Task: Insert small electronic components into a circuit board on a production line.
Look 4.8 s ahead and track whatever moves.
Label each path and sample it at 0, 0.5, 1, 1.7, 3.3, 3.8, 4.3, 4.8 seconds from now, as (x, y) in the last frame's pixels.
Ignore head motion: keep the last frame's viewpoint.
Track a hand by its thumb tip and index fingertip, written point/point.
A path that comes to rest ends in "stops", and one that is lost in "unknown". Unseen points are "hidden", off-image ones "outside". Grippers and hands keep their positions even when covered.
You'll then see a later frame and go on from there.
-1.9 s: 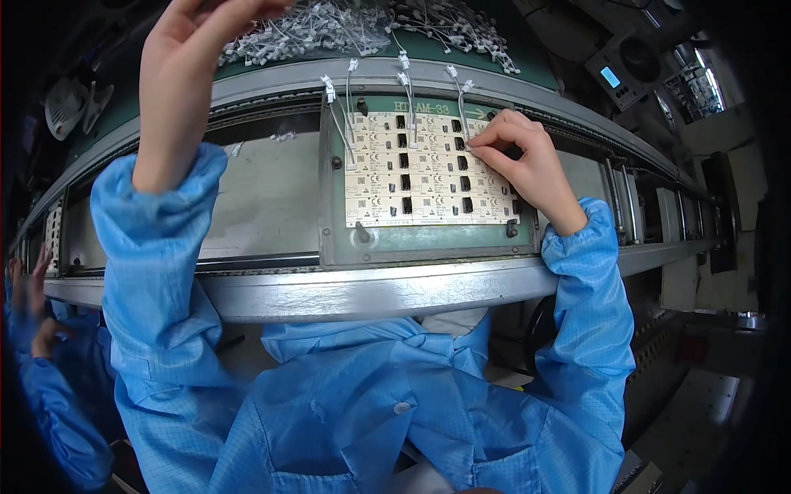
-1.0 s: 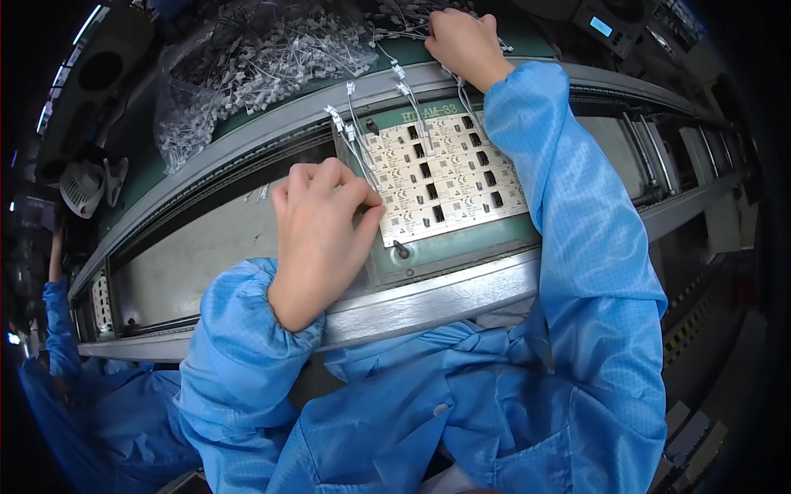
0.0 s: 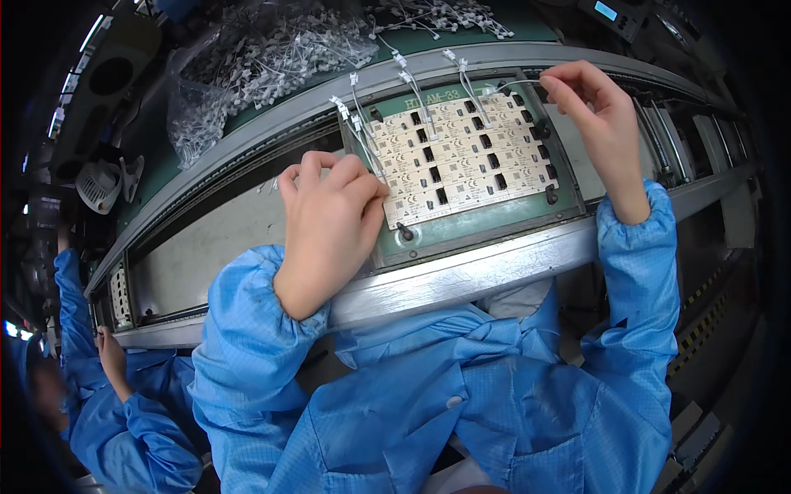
white connector wire: (514, 83) (496, 79) (479, 106) (477, 111) (484, 114) (484, 114) (484, 114) hidden
white connector wire: hidden hidden (364, 6) (316, 84) (383, 173) (389, 179) stops
white connector wire: hidden hidden hidden hidden hidden (524, 7) (508, 71) (494, 128)
left hand: (374, 202)/(378, 192) (363, 39)/(374, 22) (335, 5)/(341, 3) (314, 119)/(314, 104) (385, 216)/(386, 210) (385, 222)/(396, 196) (353, 32)/(364, 26) (325, 23)/(329, 30)
right hand: (547, 84)/(541, 79) (524, 101)/(510, 79) (499, 135)/(501, 127) (523, 156)/(509, 144) unknown

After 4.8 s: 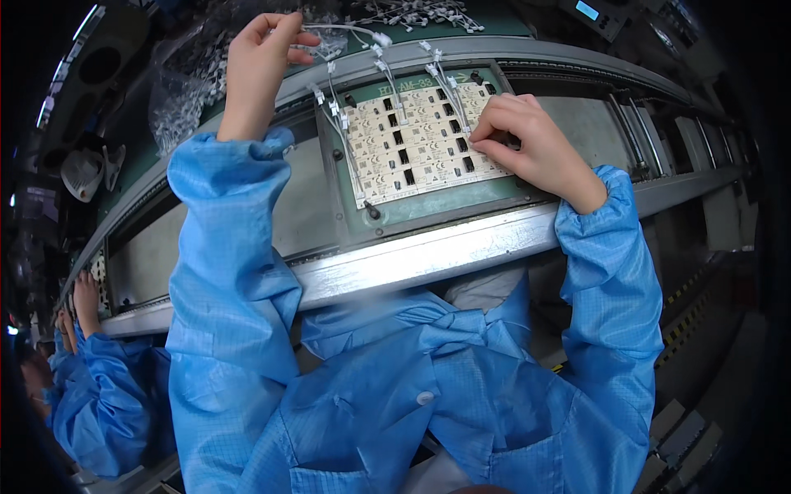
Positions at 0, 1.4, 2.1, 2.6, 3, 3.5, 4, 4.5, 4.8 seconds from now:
white connector wire: (342, 27) (401, 95) (401, 102) (404, 100) (411, 99) hidden hidden hidden hidden
white connector wire: hidden hidden hidden hidden hidden (379, 62) (374, 63) (388, 67) (409, 41)
left hand: (300, 13)/(305, 21) (402, 129)/(400, 125) (394, 137)/(389, 133) (400, 137)/(396, 133) (415, 147)/(407, 145) (392, 77)/(382, 53) (392, 74)/(386, 60) (388, 73)/(384, 62) (378, 59)/(363, 48)
right hand: (481, 147)/(484, 142) outside outside outside outside (396, 60)/(377, 50) (402, 60)/(392, 42) (410, 64)/(404, 49) (485, 34)/(473, 21)

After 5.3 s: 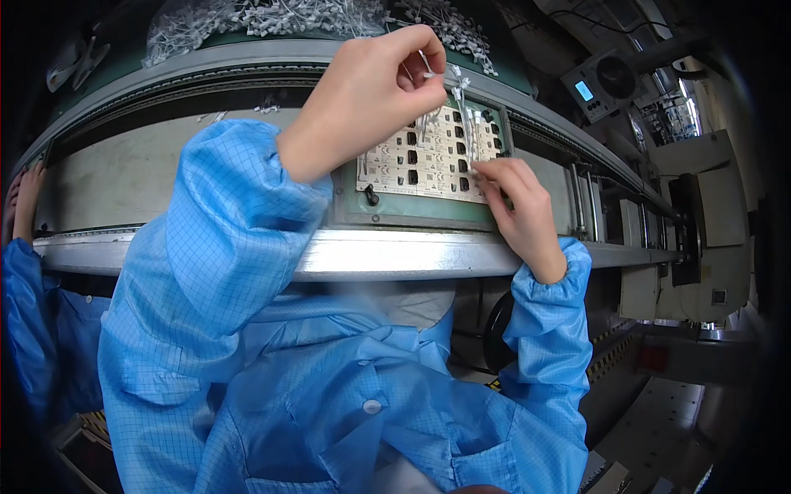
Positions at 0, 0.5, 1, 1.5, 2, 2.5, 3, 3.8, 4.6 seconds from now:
white connector wire: (468, 130) (474, 144) (473, 153) (475, 149) (475, 158) stops
white connector wire: (426, 64) (456, 91) (457, 99) (440, 100) (425, 103) (411, 105) (413, 109) hidden (405, 146)
left hand: (440, 84)/(434, 72) (453, 103)/(444, 93) (451, 102)/(451, 89) (447, 124)/(447, 120) (430, 143)/(433, 141) (426, 150)/(430, 143) (433, 151)/(441, 142) (429, 143)/(433, 136) (408, 153)/(407, 146)
right hand: (485, 184)/(480, 168) (486, 186)/(486, 180) (483, 197)/(482, 189) (501, 218)/(477, 199) (477, 76)/(474, 67) (443, 35)/(450, 30) (447, 18)/(444, 14) (546, 81)/(537, 71) (510, 65)/(505, 62)

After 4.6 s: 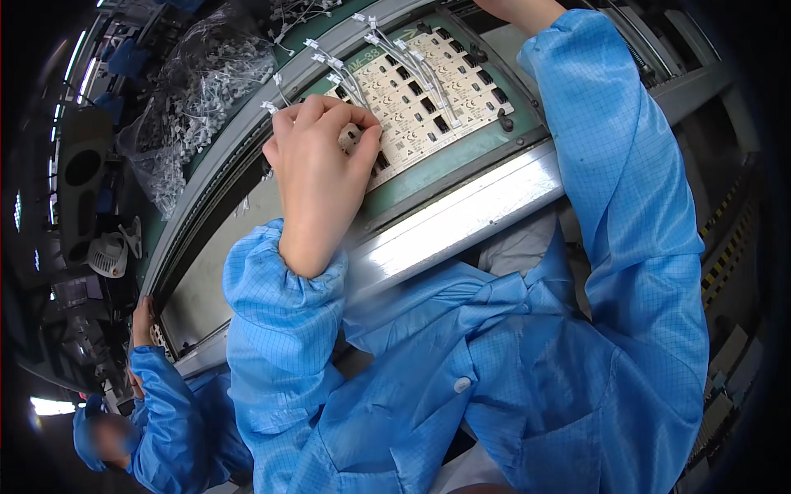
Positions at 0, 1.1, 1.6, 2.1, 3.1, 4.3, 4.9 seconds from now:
left hand: (371, 134)/(365, 129) (376, 133)/(371, 127) (372, 137)/(368, 131) (378, 134)/(375, 129) (365, 143)/(367, 132) (329, 101)/(324, 73) (344, 101)/(345, 78)
right hand: outside outside outside outside outside (437, 134)/(429, 131) (437, 130)/(434, 127)

